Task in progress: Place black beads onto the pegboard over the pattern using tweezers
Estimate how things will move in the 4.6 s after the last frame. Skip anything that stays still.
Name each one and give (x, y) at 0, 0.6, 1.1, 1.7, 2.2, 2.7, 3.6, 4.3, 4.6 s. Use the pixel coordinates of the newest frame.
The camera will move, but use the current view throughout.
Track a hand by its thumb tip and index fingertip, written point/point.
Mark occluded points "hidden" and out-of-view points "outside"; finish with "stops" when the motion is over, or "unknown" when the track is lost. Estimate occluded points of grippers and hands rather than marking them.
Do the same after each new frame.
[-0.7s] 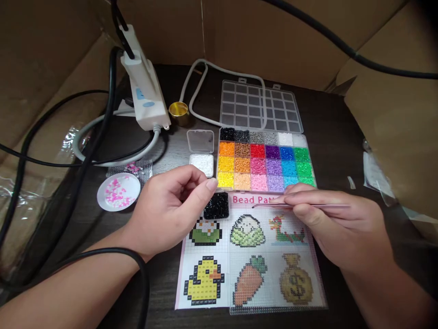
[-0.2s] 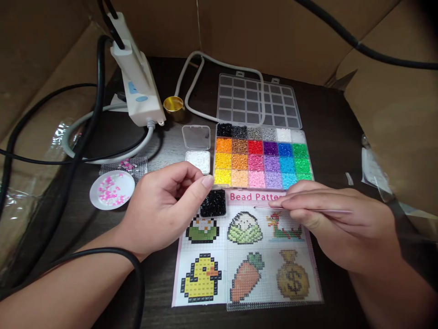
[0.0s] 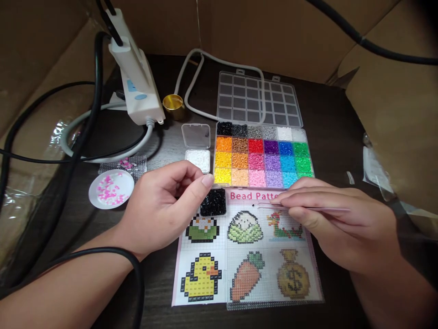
pink tweezers: (302, 207) (296, 203) (296, 199) (296, 200) (297, 201) (296, 200) (297, 201) (283, 207) (282, 208)
small black bead: (253, 206) (250, 206) (252, 206) (253, 206) (253, 205) (252, 205) (253, 207) (239, 215) (239, 216)
right hand: (289, 210)/(280, 206) (284, 205)/(278, 203) (289, 197)/(281, 196) (286, 200)/(276, 200) (287, 200)/(278, 198) (288, 201)/(279, 197) (289, 202)/(280, 199) (276, 206)/(266, 205) (274, 208)/(265, 209)

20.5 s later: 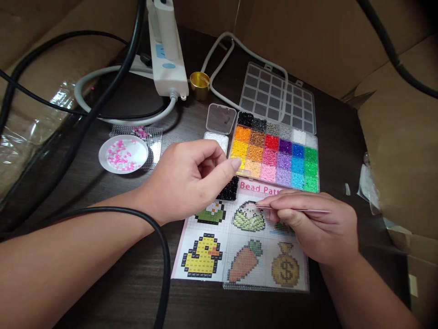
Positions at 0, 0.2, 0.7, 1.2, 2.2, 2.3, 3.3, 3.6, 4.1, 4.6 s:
pink tweezers: (292, 209) (292, 209) (294, 211) (291, 214) (292, 213) (293, 213) (294, 209) (296, 204) (295, 201) (299, 198)
right hand: (276, 213)/(269, 209) (275, 213)/(268, 210) (277, 214)/(269, 209) (275, 216)/(266, 211) (276, 215)/(267, 211) (276, 216)/(268, 211) (279, 211)/(272, 207) (282, 205)/(271, 202) (281, 200)/(270, 199) (293, 198)/(282, 194)

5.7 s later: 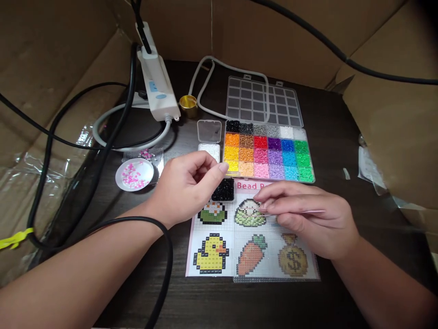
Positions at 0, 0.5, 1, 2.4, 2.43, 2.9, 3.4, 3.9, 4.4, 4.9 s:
pink tweezers: (293, 212) (288, 209) (284, 210) (283, 208) (283, 208) (289, 201) (326, 166) (334, 159) (328, 161) (312, 163)
right hand: (275, 217)/(265, 213) (272, 214)/(263, 211) (270, 216)/(259, 213) (269, 213)/(260, 208) (269, 212)/(259, 207) (276, 208)/(270, 202) (339, 158)/(321, 159) (351, 149)/(332, 154) (339, 152)/(323, 155) (318, 155)/(308, 157)

